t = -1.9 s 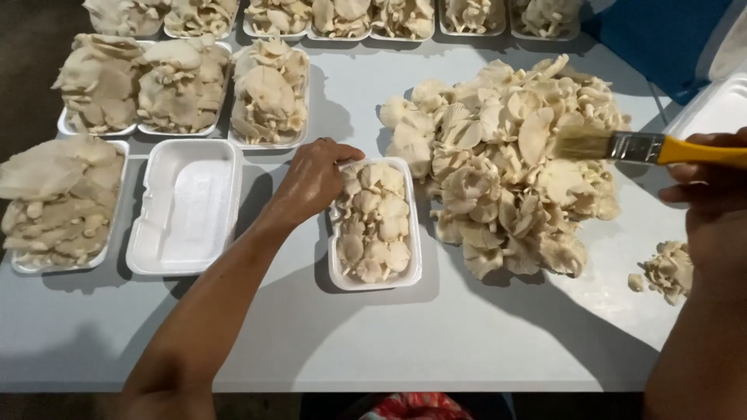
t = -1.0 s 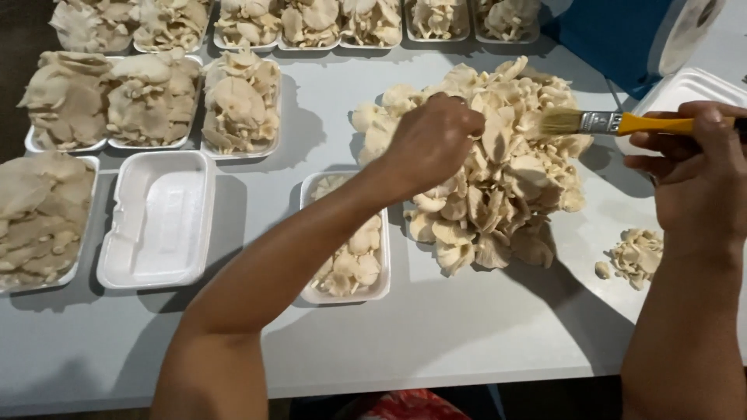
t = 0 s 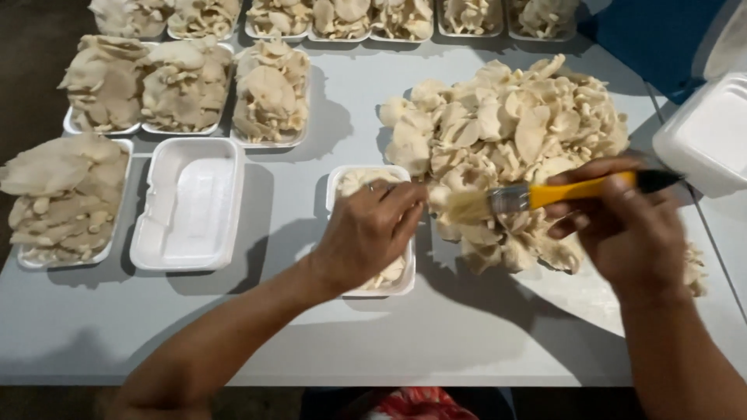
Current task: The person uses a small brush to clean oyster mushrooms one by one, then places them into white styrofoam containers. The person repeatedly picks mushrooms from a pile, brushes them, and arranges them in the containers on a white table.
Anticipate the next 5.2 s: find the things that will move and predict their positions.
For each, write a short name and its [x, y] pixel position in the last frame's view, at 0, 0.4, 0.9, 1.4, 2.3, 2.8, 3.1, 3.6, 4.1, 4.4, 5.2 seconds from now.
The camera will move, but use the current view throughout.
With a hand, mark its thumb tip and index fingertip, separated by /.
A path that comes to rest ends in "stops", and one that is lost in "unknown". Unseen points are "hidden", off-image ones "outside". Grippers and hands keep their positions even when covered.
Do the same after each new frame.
yellow-handled paintbrush: [560, 192] [553, 186] [538, 195] [532, 201] [526, 205] [515, 208] [533, 197] [570, 183] [573, 183] [594, 172] [729, 137]
small thin-stemmed oyster mushroom: [435, 196] [432, 207] [432, 211] [420, 213] [418, 220] [411, 221] [401, 196] [347, 193] [347, 201] [345, 206] hidden
left hand: [416, 204]/[423, 195] [421, 221]/[409, 219] [422, 228]/[413, 226] [420, 229]/[417, 206] [414, 218]/[428, 189] [408, 210]/[424, 191] [399, 199]/[400, 182] [344, 198]/[354, 186] [339, 209]/[347, 201] [339, 210]/[342, 208] [484, 151]/[488, 158]
right hand: [606, 184]/[584, 174] [588, 179]/[571, 167] [575, 188]/[558, 178] [568, 195]/[552, 183] [558, 198]/[539, 188] [550, 205]/[532, 191] [573, 198]/[553, 184] [615, 183]/[593, 170] [617, 179]/[597, 170] [651, 163]/[623, 160] outside

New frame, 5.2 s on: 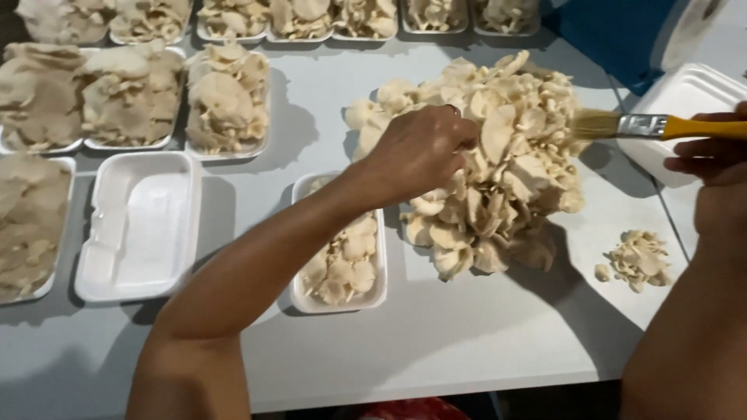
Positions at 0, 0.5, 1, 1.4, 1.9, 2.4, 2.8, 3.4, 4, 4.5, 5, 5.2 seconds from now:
yellow-handled paintbrush: [691, 128] [660, 143] [533, 200] [555, 183] [535, 203] [525, 205] [505, 214] [518, 208] [519, 198] [506, 204] [513, 207] [505, 209]
small cream oyster mushroom: hidden [459, 151] [405, 216] [407, 214] [404, 214] [403, 217] [406, 222] [407, 224] [401, 217] [406, 221] stops
left hand: [454, 153]/[458, 160] [452, 152]/[456, 153] [402, 235]/[399, 201] [393, 211]/[405, 187] [397, 212]/[412, 180] [396, 217]/[416, 182] [394, 221]/[418, 186] [395, 225]/[420, 191] [387, 215]/[411, 183] [393, 225]/[420, 188] [398, 234]/[414, 194] [391, 225]/[418, 196]
right hand: [742, 131]/[722, 109] [730, 130]/[696, 127] [577, 194]/[556, 180] [601, 179]/[580, 170] [569, 195]/[553, 184] [558, 199]/[542, 187] [541, 207]/[525, 194] [554, 201]/[535, 186] [553, 194]/[536, 179] [539, 198]/[523, 184] [550, 203]/[532, 190] [540, 204]/[523, 191]

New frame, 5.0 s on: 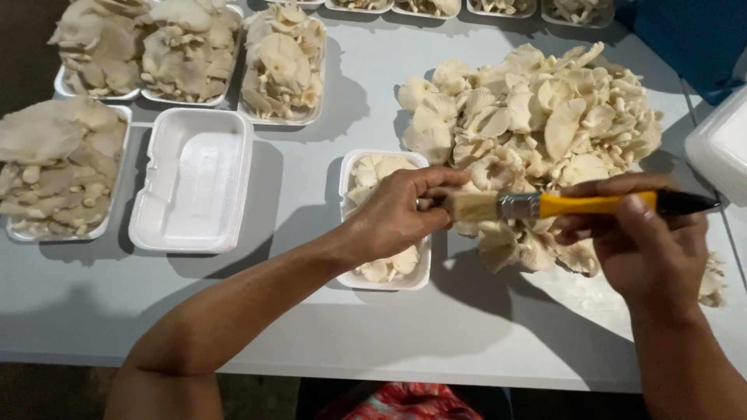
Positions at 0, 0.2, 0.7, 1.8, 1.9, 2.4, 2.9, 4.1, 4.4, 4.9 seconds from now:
yellow-handled paintbrush: [578, 204] [568, 205] [565, 211] [594, 206] [576, 214] [604, 193] [599, 194] [597, 194] [570, 212] [571, 215]
left hand: [452, 218]/[471, 180] [444, 209]/[474, 182] [442, 211]/[473, 179] [446, 212]/[471, 182] [446, 215]/[472, 184] [443, 211]/[472, 177] [443, 207]/[472, 177] [439, 200]/[469, 174] [440, 203]/[472, 178] [445, 198]/[471, 177]
right hand: [623, 203]/[600, 188] [610, 203]/[590, 188] [606, 206]/[585, 191] [645, 206]/[620, 190] [620, 212]/[598, 195] [644, 192]/[623, 179] [639, 189]/[618, 179] [637, 193]/[616, 179] [611, 211]/[594, 194] [611, 215]/[588, 198]

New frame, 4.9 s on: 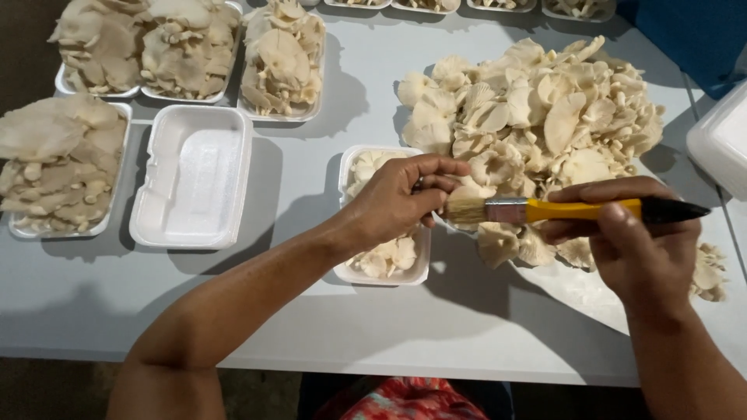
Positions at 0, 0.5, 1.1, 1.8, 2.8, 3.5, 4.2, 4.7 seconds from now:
yellow-handled paintbrush: [570, 210] [589, 206] [619, 192] [622, 192] [718, 164] [723, 172] [620, 207] [578, 234]
small cream oyster mushroom: [459, 199] [460, 191] [366, 137] [367, 161] hidden hidden hidden hidden
larger ruffled oyster mushroom: hidden hidden hidden hidden hidden [523, 135] [438, 199] [453, 224]
left hand: [443, 194]/[470, 173] [454, 199]/[469, 172] [363, 129]/[373, 121] [367, 169]/[366, 158] [488, 164]/[495, 148] [536, 133]/[506, 137] [425, 226]/[457, 172] [430, 243]/[476, 193]
right hand: [609, 209]/[586, 193] [630, 207]/[608, 189] [670, 187]/[645, 177] [674, 184]/[647, 173] outside/[745, 153] outside [681, 190]/[651, 183] [634, 233]/[606, 216]

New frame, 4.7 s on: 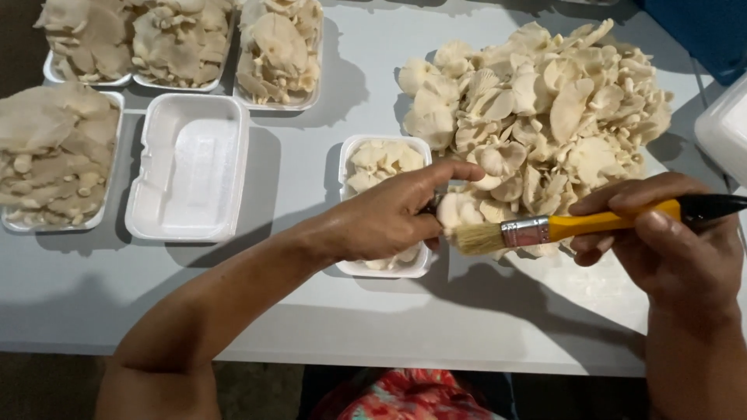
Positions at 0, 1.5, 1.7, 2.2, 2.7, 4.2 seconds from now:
yellow-handled paintbrush: [589, 223] [613, 223] [592, 224] [608, 204] [614, 197] [629, 194]
larger ruffled oyster mushroom: [460, 213] [475, 244] [472, 243] [468, 242] [460, 227] [390, 198]
left hand: [436, 232]/[483, 181] [455, 240]/[471, 256] [456, 239]/[479, 247] [448, 239]/[485, 228] [446, 226]/[484, 205] [364, 188]/[361, 189]
right hand: [648, 221]/[618, 204] [668, 212]/[637, 201] [646, 215]/[614, 201] [670, 198]/[636, 187] [677, 190]/[648, 179] [694, 179]/[666, 171]

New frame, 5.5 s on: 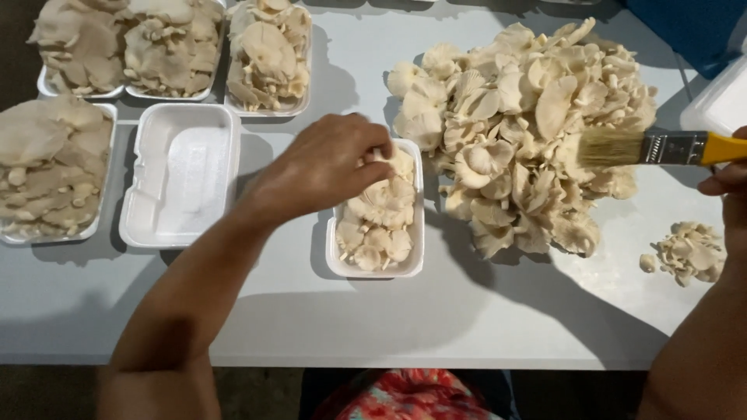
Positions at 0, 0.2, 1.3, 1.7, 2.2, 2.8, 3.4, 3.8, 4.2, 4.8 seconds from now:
yellow-handled paintbrush: [698, 155] [707, 152] [591, 192] [572, 186] [562, 190] [590, 182] [585, 172] [551, 190] [608, 167] [594, 173]
left hand: [394, 170]/[386, 166] [446, 158]/[443, 164] [445, 188]/[463, 171] [447, 190]/[469, 180] [444, 184]/[471, 170] [440, 174]/[462, 156] [436, 174]/[462, 151] [434, 181]/[470, 157] [434, 184]/[465, 152] [441, 177]/[466, 155]

